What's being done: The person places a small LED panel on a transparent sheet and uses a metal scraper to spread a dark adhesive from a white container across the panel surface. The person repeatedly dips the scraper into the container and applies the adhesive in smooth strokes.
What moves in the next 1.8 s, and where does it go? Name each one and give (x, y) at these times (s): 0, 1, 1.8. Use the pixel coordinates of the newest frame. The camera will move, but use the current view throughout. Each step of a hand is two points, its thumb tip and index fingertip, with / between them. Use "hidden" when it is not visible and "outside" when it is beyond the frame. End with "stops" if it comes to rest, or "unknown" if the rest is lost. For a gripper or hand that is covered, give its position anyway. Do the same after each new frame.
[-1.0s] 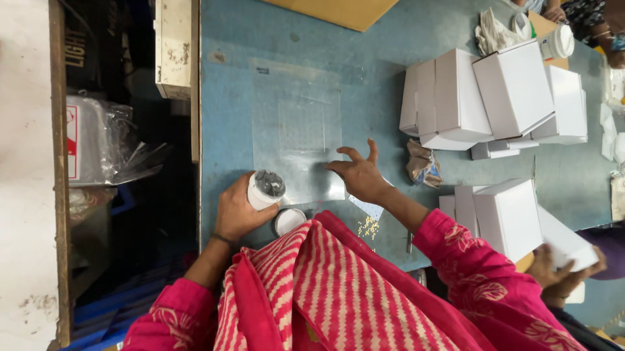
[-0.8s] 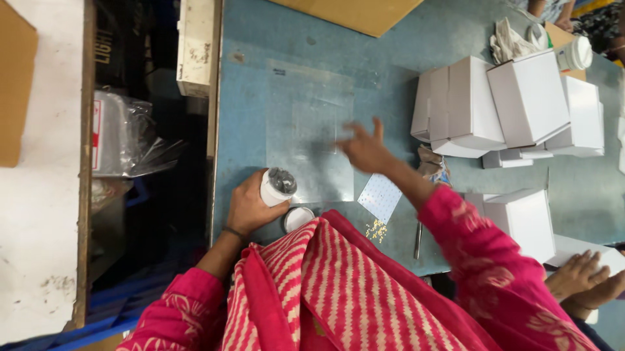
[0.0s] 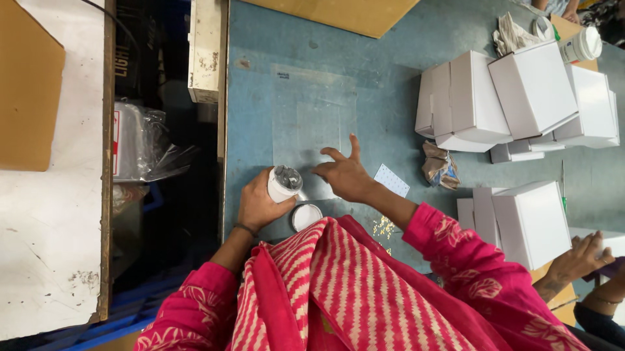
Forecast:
flat metal scraper: (315, 172) (312, 105) (361, 184)
right hand: (332, 176)/(315, 171) (322, 111)/(309, 106) (365, 185)/(354, 174)

